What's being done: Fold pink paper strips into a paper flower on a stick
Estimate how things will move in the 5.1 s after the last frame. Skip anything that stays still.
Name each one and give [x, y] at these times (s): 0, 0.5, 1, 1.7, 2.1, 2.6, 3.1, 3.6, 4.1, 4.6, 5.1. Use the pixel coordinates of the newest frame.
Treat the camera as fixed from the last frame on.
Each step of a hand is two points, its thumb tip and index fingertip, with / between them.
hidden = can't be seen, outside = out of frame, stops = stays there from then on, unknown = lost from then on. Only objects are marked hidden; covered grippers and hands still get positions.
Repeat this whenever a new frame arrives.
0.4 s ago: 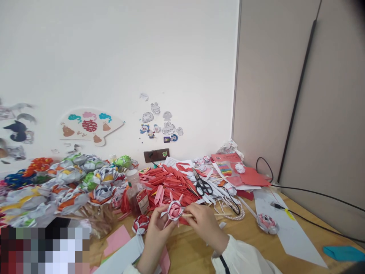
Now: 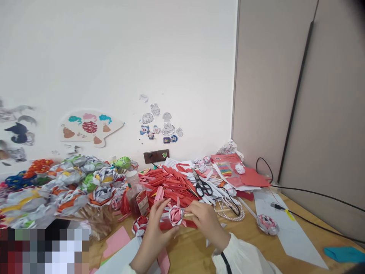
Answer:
pink and white paper flower: [176, 215] [175, 220] [176, 221] [177, 223] [177, 224] [175, 223] [175, 224] [175, 223] [176, 223] [177, 217] [177, 220]
thin wooden stick: [197, 215] [198, 216] [197, 219] [196, 220] [196, 220] [196, 221] [195, 221] [195, 223] [195, 223] [198, 217] [199, 215]
left hand: [176, 224]/[172, 203] [177, 226]/[175, 211] [171, 225]/[175, 213] [173, 224]/[177, 215] [173, 225]/[178, 215] [172, 223]/[177, 215] [172, 223]/[177, 215] [172, 223]/[177, 215] [173, 224]/[177, 214] [179, 224]/[175, 208] [179, 225]/[179, 211]
right hand: [194, 213]/[184, 215] [187, 213]/[183, 215] [185, 218]/[181, 216] [188, 219]/[182, 214] [187, 219]/[181, 218] [185, 220]/[182, 218] [186, 220]/[184, 220] [185, 220]/[182, 221] [184, 219]/[181, 220] [189, 210]/[184, 212] [188, 211]/[185, 211]

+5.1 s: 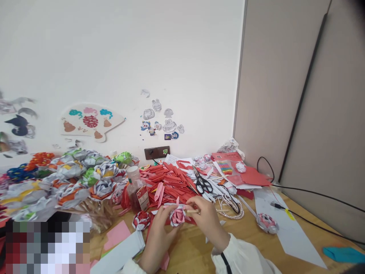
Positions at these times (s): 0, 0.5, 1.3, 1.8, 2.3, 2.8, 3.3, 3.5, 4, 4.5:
thin wooden stick: [200, 212] [196, 216] [195, 220] [195, 218] [197, 215] [199, 215] [200, 215] stops
left hand: [179, 221]/[179, 207] [175, 220]/[176, 210] [172, 221]/[176, 210] [173, 220]/[176, 209] [177, 215]/[170, 204] [178, 221]/[176, 203] [176, 222]/[174, 206] stops
right hand: [188, 208]/[185, 207] [187, 214]/[183, 215] [186, 212]/[183, 215] [185, 213]/[181, 212] [187, 209]/[181, 210] [185, 210]/[180, 206] [184, 211]/[179, 208] [186, 209]/[181, 207] [187, 209]/[184, 210] [187, 208]/[184, 209]

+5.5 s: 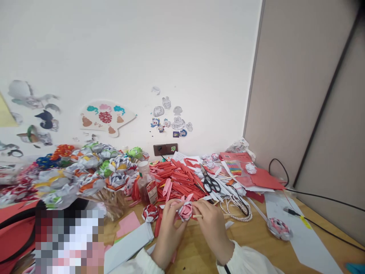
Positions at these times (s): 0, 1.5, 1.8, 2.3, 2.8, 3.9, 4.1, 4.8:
pink and white paper flower: [185, 211] [184, 209] [179, 207] [183, 209] [186, 215] [184, 209] stops
left hand: [183, 217]/[186, 204] [184, 217]/[183, 203] [184, 212]/[176, 200] [186, 218]/[180, 200] [184, 228]/[188, 205] [182, 215]/[183, 202] [181, 216]/[183, 203] [184, 217]/[186, 203]

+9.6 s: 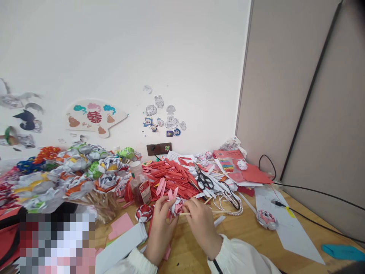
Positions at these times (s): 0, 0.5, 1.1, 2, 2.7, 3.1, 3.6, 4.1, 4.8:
left hand: [173, 213]/[176, 200] [173, 216]/[178, 202] [176, 219]/[182, 202] [177, 218]/[183, 203] [175, 214]/[179, 201] [175, 214]/[178, 200] [175, 215]/[179, 201] [175, 215]/[179, 201] [176, 211]/[177, 198]

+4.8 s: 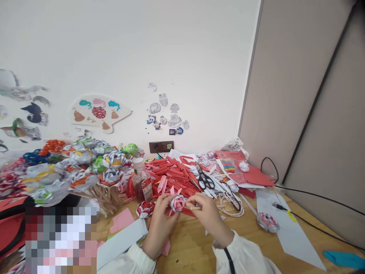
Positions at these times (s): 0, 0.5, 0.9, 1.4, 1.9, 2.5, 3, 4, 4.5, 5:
thin wooden stick: [201, 209] [201, 209] [200, 209] [200, 210] [201, 211] [199, 214] stops
right hand: [188, 205]/[184, 206] [185, 211]/[183, 212] [185, 211]/[184, 213] [185, 211]/[183, 212] [189, 206]/[184, 207] [187, 208]/[181, 208] [183, 208]/[180, 210] [186, 207]/[182, 208] [184, 206]/[179, 206] [184, 208]/[183, 210]

